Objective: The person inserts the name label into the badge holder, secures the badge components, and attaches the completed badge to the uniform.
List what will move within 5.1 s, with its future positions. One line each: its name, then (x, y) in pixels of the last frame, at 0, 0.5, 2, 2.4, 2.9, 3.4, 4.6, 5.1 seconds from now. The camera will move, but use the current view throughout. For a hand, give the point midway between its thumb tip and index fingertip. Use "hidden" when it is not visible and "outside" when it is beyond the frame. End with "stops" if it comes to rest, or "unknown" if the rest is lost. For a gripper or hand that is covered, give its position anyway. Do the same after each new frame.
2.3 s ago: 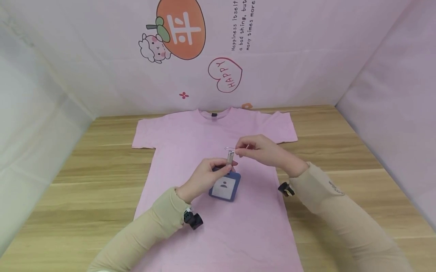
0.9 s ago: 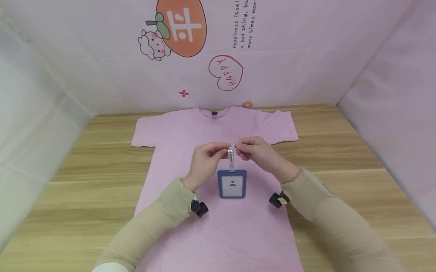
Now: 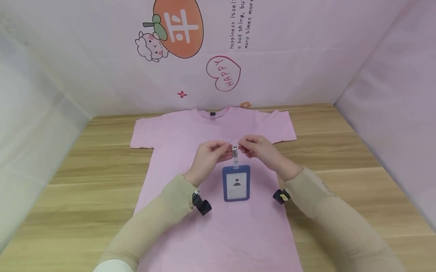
blue badge holder with clip: (236, 183) (237, 179) (239, 173) (239, 172) (243, 170) (243, 170) (245, 170) (247, 168)
left hand: (234, 145) (239, 141) (246, 143) (247, 142) (249, 140) stops
right hand: (244, 145) (258, 132) (257, 137) (258, 136) (258, 136) (257, 137) stops

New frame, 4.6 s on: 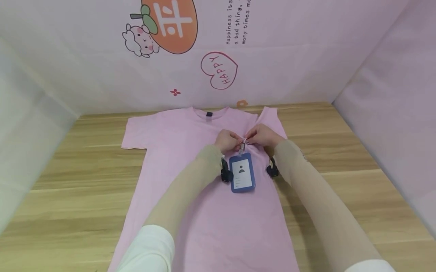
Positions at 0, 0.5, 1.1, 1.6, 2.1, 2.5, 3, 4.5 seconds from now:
blue badge holder with clip: (242, 172) (243, 170) (244, 174) (243, 172) (244, 172) (243, 171) (244, 171) (253, 172)

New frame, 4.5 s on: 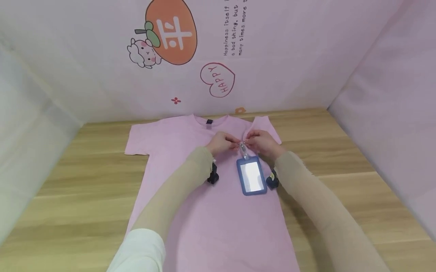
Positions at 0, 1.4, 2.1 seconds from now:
left hand: (243, 145) (209, 149) unknown
right hand: (249, 141) (261, 140) (266, 141)

